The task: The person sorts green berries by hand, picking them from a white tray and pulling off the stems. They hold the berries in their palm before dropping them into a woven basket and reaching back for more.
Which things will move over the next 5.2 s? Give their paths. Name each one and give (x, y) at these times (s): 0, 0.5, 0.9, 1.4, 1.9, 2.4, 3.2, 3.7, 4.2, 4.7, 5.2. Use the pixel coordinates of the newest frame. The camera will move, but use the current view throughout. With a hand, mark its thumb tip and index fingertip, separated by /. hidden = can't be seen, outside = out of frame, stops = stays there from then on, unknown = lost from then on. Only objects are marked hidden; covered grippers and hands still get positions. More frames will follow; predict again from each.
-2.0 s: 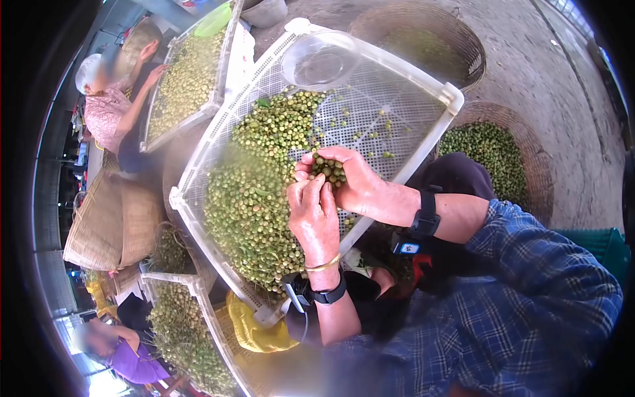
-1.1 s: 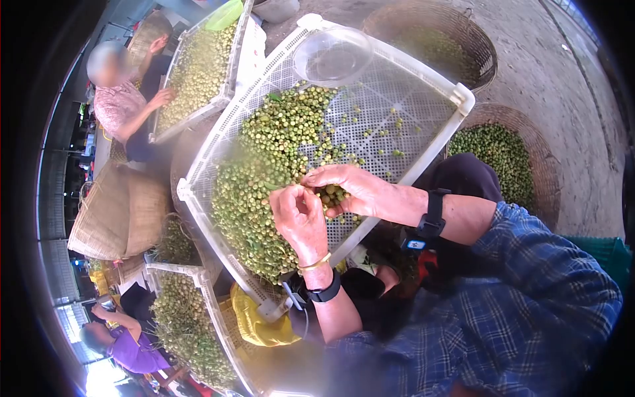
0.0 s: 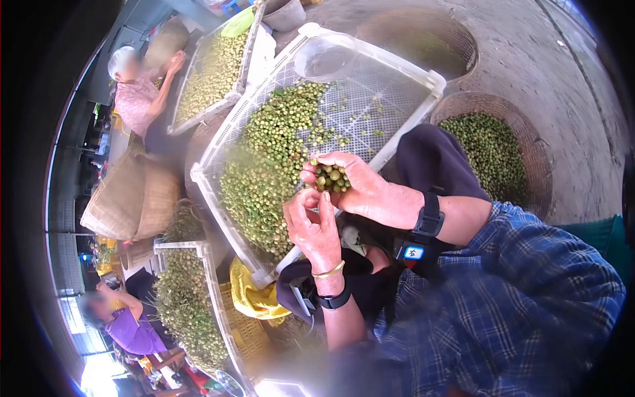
handful of green berries: (331, 178) (374, 209) (466, 177) (496, 179) (454, 208) (407, 231) (412, 219) (407, 223) (403, 232) (413, 230) (461, 206)
left hand: (324, 196)/(313, 191) (347, 228)/(345, 227) (368, 234)/(365, 228) (492, 178)/(492, 173) (453, 201)/(455, 194) (388, 225)/(386, 227) (402, 239)/(399, 233) (401, 238)/(402, 237) (385, 235)/(385, 234) (397, 227)/(396, 226) (446, 205)/(449, 205)
right hand: (319, 159)/(315, 163) (368, 183)/(358, 189) (465, 152)/(459, 160) (495, 159)/(486, 158) (443, 186)/(435, 189) (399, 211)/(391, 221) (408, 199)/(396, 207) (399, 206)/(394, 214) (396, 215)/(387, 221) (404, 211)/(395, 212) (456, 187)/(447, 187)

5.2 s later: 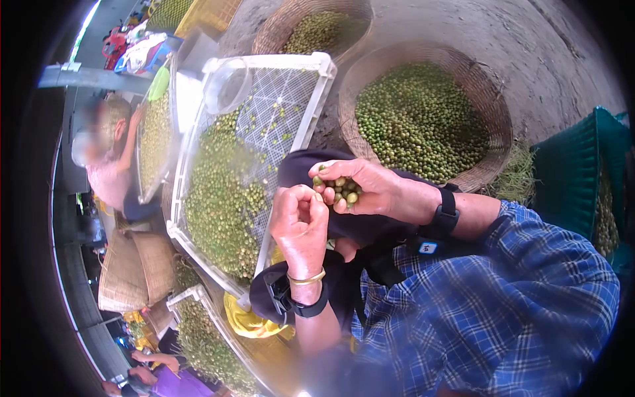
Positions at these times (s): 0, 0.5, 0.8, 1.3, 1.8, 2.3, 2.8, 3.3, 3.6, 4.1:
handful of green berries: (340, 189) (410, 119) (407, 129) (408, 128) (407, 125) (412, 132) (416, 130) hidden hidden hidden
left hand: (314, 197)/(312, 197) (316, 217)/(312, 216) (391, 155)/(385, 148) (396, 138)/(394, 137) (383, 123)/(383, 126) (399, 122)/(397, 125) (397, 117)/(397, 121) (316, 214)/(307, 212) (295, 215)/(304, 213) (301, 239)/(309, 245)
right hand: (323, 172)/(315, 176) (403, 96)/(391, 95) (401, 105)/(386, 106) (404, 107)/(390, 109) (408, 101)/(395, 102) (401, 113)/(395, 110) (410, 107)/(405, 110) (451, 105)/(450, 109) (434, 119)/(429, 116) (396, 146)/(397, 145)

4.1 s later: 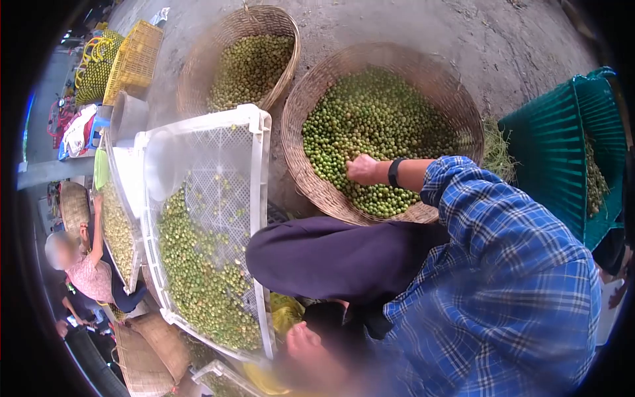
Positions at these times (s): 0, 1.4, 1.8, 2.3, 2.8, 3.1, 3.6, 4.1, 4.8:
left hand: (295, 326)/(304, 326) (265, 330)/(268, 323) (266, 326)/(268, 319) (266, 323)/(268, 313) (268, 324)/(269, 309) (252, 335)/(254, 315) (267, 362)/(267, 339) (283, 358)/(290, 355) (287, 330)/(286, 333)
right hand: (358, 177)/(358, 174) (362, 171)/(362, 171) (358, 167)/(360, 170) (373, 166)/(374, 167) (375, 170)/(376, 167) (339, 183)/(337, 185) (301, 349)/(292, 349) (292, 362)/(289, 358) (303, 177)/(263, 148)

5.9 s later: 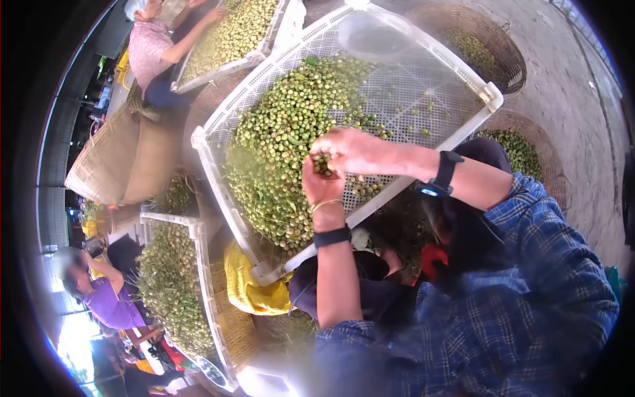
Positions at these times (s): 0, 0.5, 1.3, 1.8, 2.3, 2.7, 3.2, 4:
handful of green berries: (323, 165) (330, 155) (307, 172) (320, 173) (346, 191) (329, 163) (283, 175) (314, 172)
left hand: (308, 157)/(317, 148) (303, 152)/(318, 136) (276, 173)/(296, 151) (315, 163)/(313, 150) (341, 176)/(348, 168) (313, 148)/(327, 151) (261, 174)/(263, 158) (296, 165)/(315, 144)
right hand: (335, 165)/(321, 156) (353, 125)/(346, 130) (323, 167)/(322, 163) (316, 155)/(317, 148) (330, 168)/(331, 165) (324, 126)/(324, 128) (362, 249)/(358, 248) (330, 186)/(330, 181)

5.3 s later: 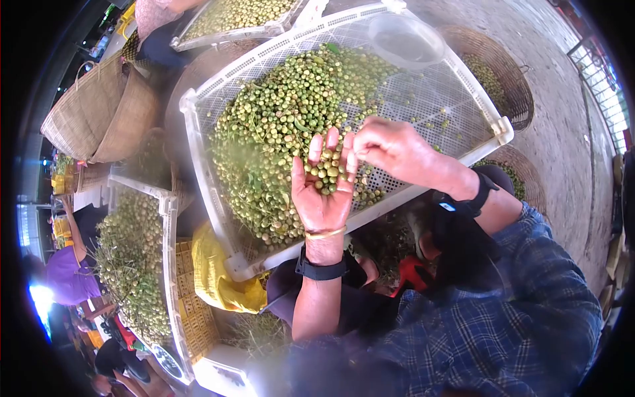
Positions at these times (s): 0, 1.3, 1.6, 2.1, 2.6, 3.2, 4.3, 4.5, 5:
handful of green berries: (326, 170) (330, 169) (331, 173) (328, 166) (340, 175) (340, 181) (338, 185) (355, 195) (361, 206)
left hand: (296, 159)/(317, 136) (301, 159)/(326, 136) (305, 161)/(330, 136) (297, 156)/(320, 136) (310, 158)/(341, 141) (313, 165)/(339, 150) (311, 162)/(342, 154) (330, 167)/(365, 180) (337, 172)/(365, 198)
right hand: (361, 152)/(366, 153) (352, 186)/(352, 175) (354, 185)/(352, 176) (371, 180)/(366, 181) (365, 171)/(361, 163) (359, 162)/(358, 154) (360, 230)/(354, 227) (366, 162)/(358, 157) (358, 180)/(359, 179)

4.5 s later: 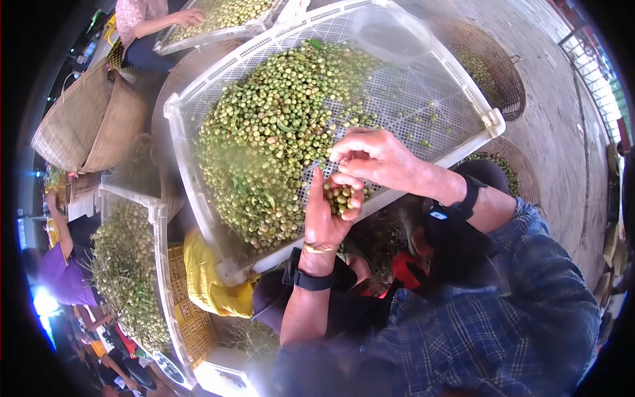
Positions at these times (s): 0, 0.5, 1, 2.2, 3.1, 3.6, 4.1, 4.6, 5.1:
handful of green berries: (339, 198) (345, 209) (338, 205) (363, 168) hidden hidden hidden hidden hidden
handful of green berries: hidden hidden hidden hidden hidden hidden (327, 156) (316, 154) (312, 152)
left hand: (312, 169)/(349, 182) (319, 176)/(349, 200) (306, 168)/(341, 199) (252, 168)/(295, 144) (315, 186)/(313, 185) (308, 172)/(302, 166) (311, 159)/(322, 152) (280, 146)/(303, 128) (276, 143)/(297, 123)
right hand: (348, 164)/(340, 159) (341, 182)/(343, 181) (345, 162)/(339, 160) (358, 144)/(342, 153) (505, 127)/(497, 129) (331, 101)/(326, 98) (319, 136)/(316, 145) (358, 135)/(354, 133) (343, 148)/(340, 136)

